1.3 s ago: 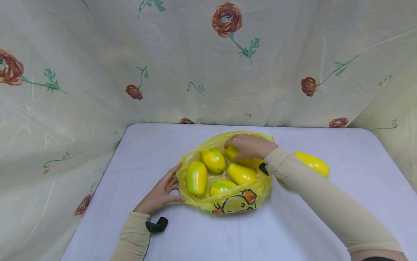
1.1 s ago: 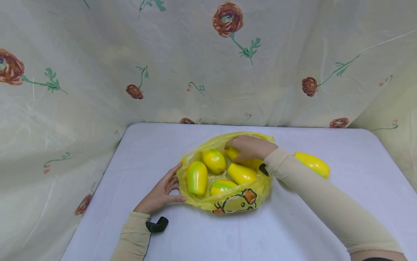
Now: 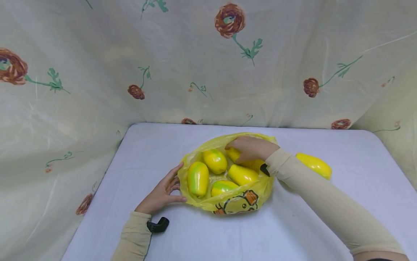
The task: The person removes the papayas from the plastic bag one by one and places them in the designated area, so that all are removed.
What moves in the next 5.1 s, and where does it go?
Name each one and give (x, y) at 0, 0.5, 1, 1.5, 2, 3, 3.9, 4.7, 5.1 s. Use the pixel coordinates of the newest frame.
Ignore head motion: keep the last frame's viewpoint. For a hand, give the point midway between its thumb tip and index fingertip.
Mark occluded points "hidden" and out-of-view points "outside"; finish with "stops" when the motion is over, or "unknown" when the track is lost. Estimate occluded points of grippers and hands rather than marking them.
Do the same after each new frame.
yellow papaya: (237, 154) (237, 152) (237, 151) (239, 151) (244, 155) (257, 165) (271, 170) (282, 180) (286, 186)
right hand: (234, 153) (234, 150) (234, 150) (236, 151) (242, 155) (253, 164) (265, 169) (274, 178) (279, 183)

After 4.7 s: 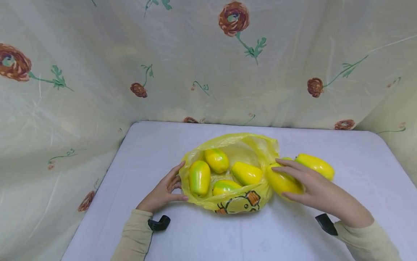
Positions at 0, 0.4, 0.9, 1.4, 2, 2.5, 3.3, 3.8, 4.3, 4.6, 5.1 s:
yellow papaya: (284, 181) (288, 187) (288, 193) (288, 197) (289, 198) (288, 202) stops
right hand: (276, 179) (281, 183) (280, 190) (280, 193) (279, 192) (281, 190) (279, 176) (267, 169) (257, 165) (250, 164) (243, 164)

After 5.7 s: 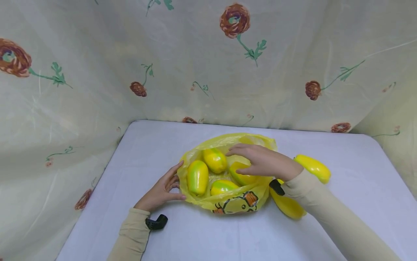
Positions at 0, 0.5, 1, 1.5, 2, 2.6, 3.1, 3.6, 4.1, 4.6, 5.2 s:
yellow papaya with green streak: (214, 160) (214, 160) (214, 160) (214, 160) (214, 159) (214, 160) (215, 159) (219, 159) (222, 158) (225, 157) (229, 160)
right hand: (235, 162) (230, 160) (222, 158) (216, 155) (212, 156) (211, 156) (213, 156) (217, 156) (220, 155) (223, 154) (225, 157)

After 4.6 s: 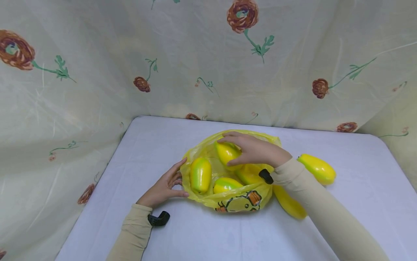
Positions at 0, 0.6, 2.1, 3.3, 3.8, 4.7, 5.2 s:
yellow papaya with green streak: (229, 155) (233, 158) (246, 165) (260, 167) (269, 166) (292, 170) (302, 174)
right hand: (227, 152) (229, 155) (243, 164) (257, 166) (265, 166) (286, 169) (298, 172)

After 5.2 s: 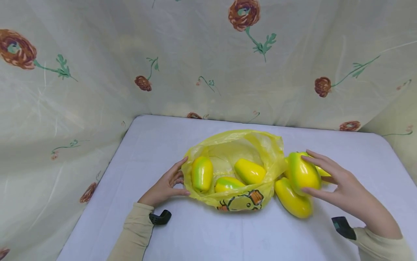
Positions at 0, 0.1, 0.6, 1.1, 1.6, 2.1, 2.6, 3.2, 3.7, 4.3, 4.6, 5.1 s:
yellow papaya with green streak: (304, 173) (305, 175) (318, 180) (334, 190) (335, 195) (333, 200) (331, 200) (329, 198) (321, 202) stops
right hand: (300, 171) (302, 172) (310, 175) (321, 183) (323, 187) (322, 191) (320, 191) (324, 190) (333, 187) (327, 176) (319, 172) (305, 170)

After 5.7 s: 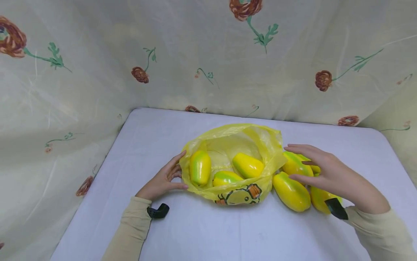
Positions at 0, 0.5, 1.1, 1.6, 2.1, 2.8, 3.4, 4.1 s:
right hand: (287, 161) (277, 161) (263, 161) (255, 161) (250, 161) (240, 161) (237, 160) (238, 163)

